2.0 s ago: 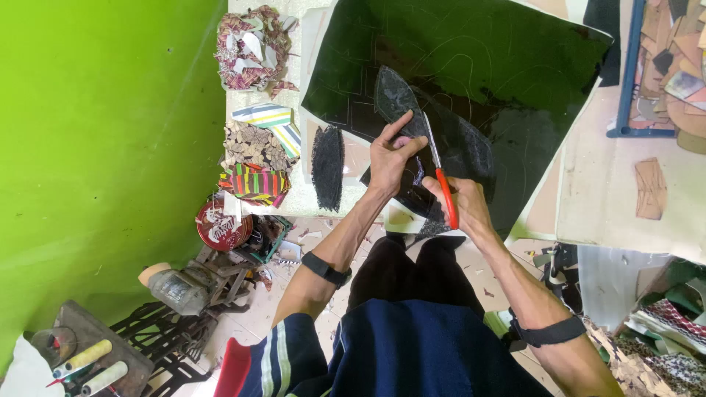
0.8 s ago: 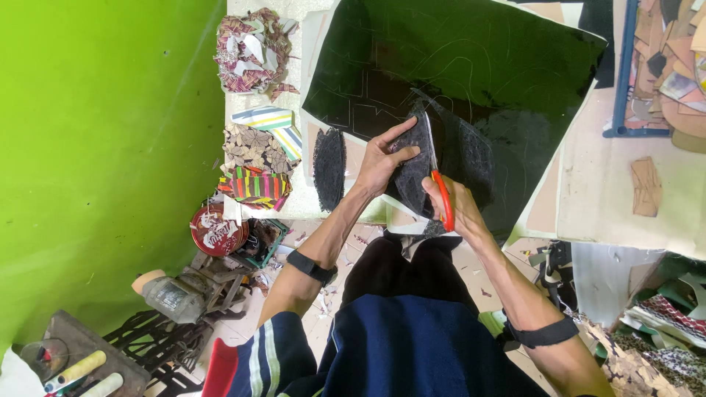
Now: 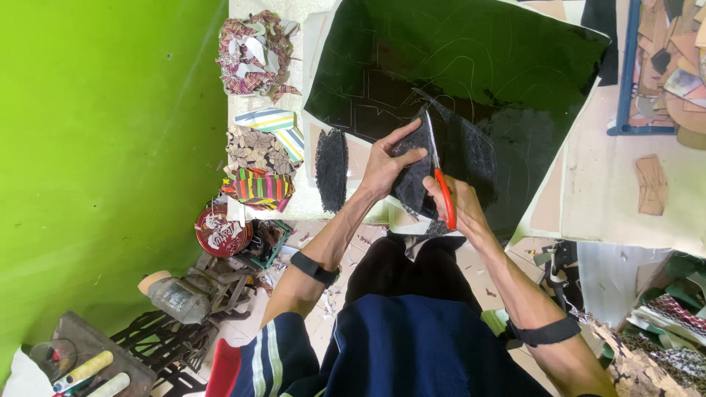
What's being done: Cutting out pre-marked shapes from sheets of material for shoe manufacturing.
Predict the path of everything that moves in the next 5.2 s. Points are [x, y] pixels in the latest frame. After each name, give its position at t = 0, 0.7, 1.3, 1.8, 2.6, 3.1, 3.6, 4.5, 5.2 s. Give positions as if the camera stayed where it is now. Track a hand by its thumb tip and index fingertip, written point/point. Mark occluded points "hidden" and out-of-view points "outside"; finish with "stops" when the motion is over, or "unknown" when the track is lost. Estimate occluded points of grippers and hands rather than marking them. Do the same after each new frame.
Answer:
red and yellow handled scissors: [438, 172] [439, 171] [439, 171] [437, 180] [506, 171] [563, 188] [633, 151] [492, 205] [481, 205]
large glossy black marked sheet: [463, 95] [463, 95] [463, 95] [463, 95] [460, 101] [478, 93] [456, 103] stops
large black mesh fabric: [471, 150] [471, 150] [471, 150] [471, 150] [471, 150] [553, 177] [586, 160] [457, 129] [454, 137]
leaf-shaped black mesh piece: [414, 165] [410, 166] [407, 177] [354, 177] [328, 170] stops
left hand: [424, 156]/[421, 122] [421, 160]/[420, 120] [418, 174]/[422, 135] [363, 175]/[337, 124] [412, 162]/[401, 124] [450, 138]/[450, 102] [534, 201]/[492, 132] [470, 161]/[467, 132] [468, 169]/[464, 131]
right hand: [425, 177]/[433, 197] [427, 177]/[437, 199] [429, 174]/[438, 198] [426, 186]/[444, 210] [478, 191]/[513, 179] [536, 209]/[552, 205] [581, 171]/[603, 166] [483, 211]/[486, 233] [472, 209]/[476, 230]

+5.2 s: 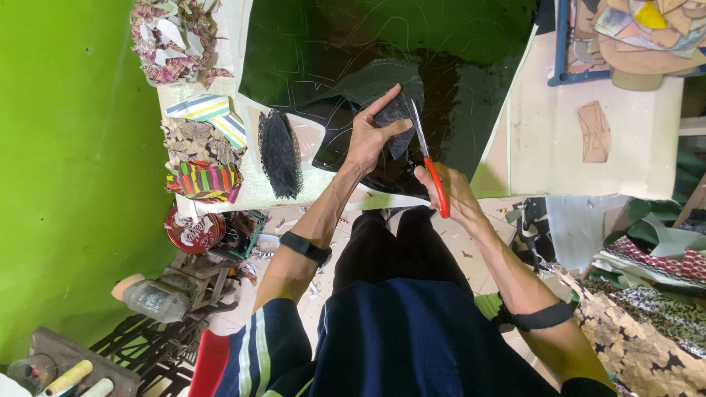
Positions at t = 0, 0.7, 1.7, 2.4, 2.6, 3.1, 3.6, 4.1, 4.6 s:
red and yellow handled scissors: [428, 162] [427, 170] [435, 165] [453, 166] [454, 163] [444, 155] [442, 144] [442, 147] [441, 150]
large black mesh fabric: [384, 94] [374, 97] [395, 114] [423, 94] [425, 87] [414, 77] [415, 63] stops
left hand: [409, 127]/[400, 88] [403, 133]/[393, 90] [308, 127]/[286, 119] [420, 111]/[411, 73] [433, 116]/[428, 80] [426, 113]/[418, 70] [425, 105]/[412, 60] [423, 106]/[415, 65] [416, 106]/[408, 61]
right hand: [417, 166]/[428, 188] [414, 178]/[430, 198] [423, 171]/[438, 193] [440, 174]/[448, 188] [439, 172]/[451, 191] [428, 162]/[440, 180] [426, 154]/[438, 171] [425, 156]/[438, 176] [425, 161]/[442, 181]

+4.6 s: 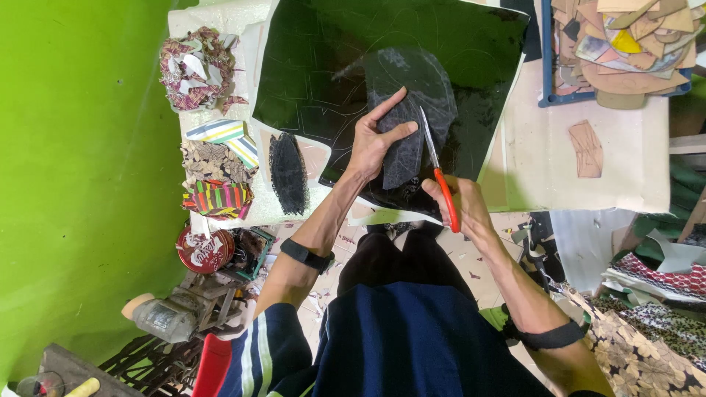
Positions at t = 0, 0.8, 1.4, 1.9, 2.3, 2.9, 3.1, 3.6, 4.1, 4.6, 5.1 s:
large black mesh fabric: [413, 97] [422, 89] [421, 88] [418, 83] [423, 95] [419, 88] [419, 85] [436, 96] [454, 100] [450, 110] [460, 112]
left hand: [414, 131]/[406, 91] [421, 132]/[412, 88] [421, 130]/[413, 89] [410, 122]/[407, 88] [414, 134]/[408, 93] [409, 131]/[403, 87] [408, 124]/[403, 87] [420, 134]/[414, 91] [426, 133]/[421, 89] [418, 130]/[414, 87] [426, 135]/[424, 89]
right hand: [423, 181]/[440, 200] [430, 178]/[442, 196] [428, 176]/[441, 196] [430, 180]/[436, 204] [422, 179]/[436, 198] [421, 180]/[438, 202] [422, 184]/[436, 205] [429, 181]/[447, 203] [432, 182]/[448, 201] [433, 189]/[450, 209] [437, 184]/[459, 206]

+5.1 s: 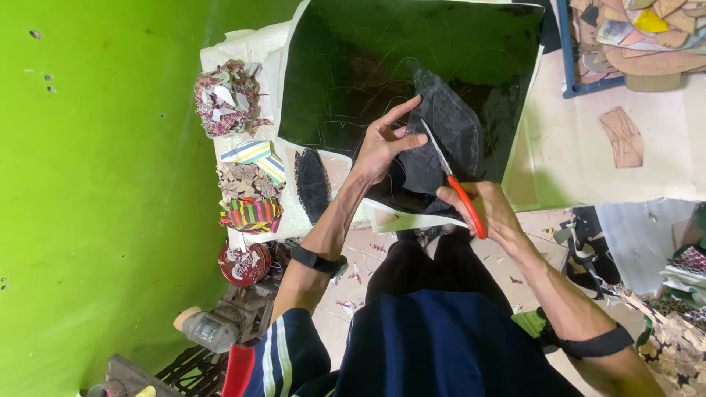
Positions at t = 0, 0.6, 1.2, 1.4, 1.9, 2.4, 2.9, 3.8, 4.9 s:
red and yellow handled scissors: [452, 179] [449, 177] [453, 162] [461, 156] [473, 162] [452, 174] [431, 171] [428, 168] [425, 175]
large black mesh fabric: [447, 121] [455, 132] [454, 136] [445, 141] [425, 153] [425, 153] [425, 153] hidden hidden
leaf-shaped black mesh piece: hidden [417, 169] [419, 171] [398, 157] [303, 187] stops
leaf-shaped black mesh piece: hidden hidden hidden hidden [386, 169] [380, 119] [378, 98] [367, 89] [368, 92]
left hand: [424, 144]/[419, 99] [427, 154]/[432, 109] [427, 157]/[432, 118] [386, 126]/[368, 103] [352, 176]/[351, 157] [391, 138]/[391, 117] [401, 125]/[390, 89] [399, 125]/[388, 85] [398, 131]/[386, 90]
right hand: [439, 191]/[464, 212] [441, 186]/[448, 205] [442, 169]/[464, 200] [446, 164]/[462, 189] [465, 165]/[463, 183] [437, 191]/[449, 196] [418, 182]/[432, 193] [414, 181]/[430, 192] [410, 187]/[429, 200]

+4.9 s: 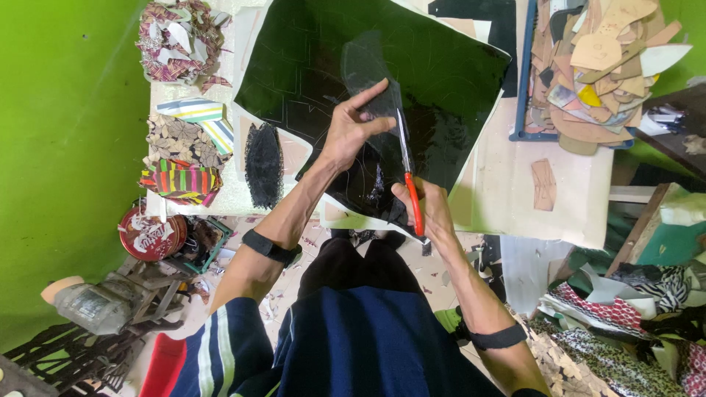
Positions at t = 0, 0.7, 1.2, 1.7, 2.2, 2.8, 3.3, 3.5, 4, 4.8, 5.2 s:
red and yellow handled scissors: [408, 175] [413, 169] [414, 169] [417, 166] [416, 166] [421, 168] [424, 168] [426, 167] [434, 171] [437, 163] [422, 152]
large glossy black marked sheet: [373, 101] [373, 101] [373, 101] [373, 101] [373, 101] [373, 101] [373, 101] [373, 101] [373, 101] [373, 101] [391, 113]
leaf-shaped black mesh piece: [371, 79] [387, 89] [386, 99] [389, 109] [397, 125] [399, 140] [398, 143] [399, 154] [397, 170] [277, 168] [275, 167]
left hand: [392, 127]/[388, 83] [398, 136]/[396, 93] [397, 134]/[392, 91] [402, 144]/[396, 93] [402, 149]/[400, 101] [404, 152]/[406, 105] [403, 151]/[407, 104] [408, 156]/[414, 112] [408, 172]/[423, 125] [288, 164]/[279, 124] [331, 176]/[330, 150]
right hand: [392, 185]/[405, 201] [397, 177]/[407, 192] [401, 177]/[409, 194] [402, 174]/[412, 193] [402, 174]/[411, 187] [406, 176]/[415, 194] [408, 176]/[418, 195] [411, 176]/[419, 193] [422, 178]/[429, 195] [431, 184]/[444, 178] [422, 170]/[431, 164]

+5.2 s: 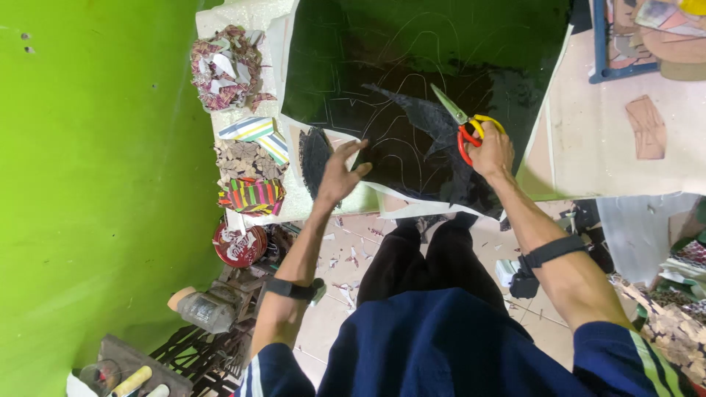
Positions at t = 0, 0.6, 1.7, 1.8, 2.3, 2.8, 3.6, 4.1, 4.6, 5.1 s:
red and yellow handled scissors: [466, 122] [521, 116] [516, 99] [506, 120] [463, 146] [450, 139] [454, 146] [456, 143] stops
large glossy black marked sheet: [425, 86] [441, 71] [410, 78] stops
large black mesh fabric: [432, 121] [476, 159] [416, 80] [395, 62] [386, 51] [378, 58] [384, 51] [390, 51] [396, 51] [400, 53]
left hand: [368, 167]/[363, 140] [445, 164]/[463, 161] [424, 104]/[417, 67] [414, 90]/[403, 52] [421, 85]/[400, 38] [425, 98]/[402, 48] [421, 90]/[406, 45] [429, 101]/[416, 51] [433, 111]/[420, 61] [433, 114]/[420, 68]
right hand: [467, 143]/[478, 134] [503, 133]/[529, 122] [487, 122]/[512, 111] [480, 141]/[503, 126] [451, 157]/[457, 163] [433, 149]/[448, 162] [436, 161]/[455, 174] [438, 158]/[459, 170] [438, 155]/[457, 167] [434, 153]/[455, 165]

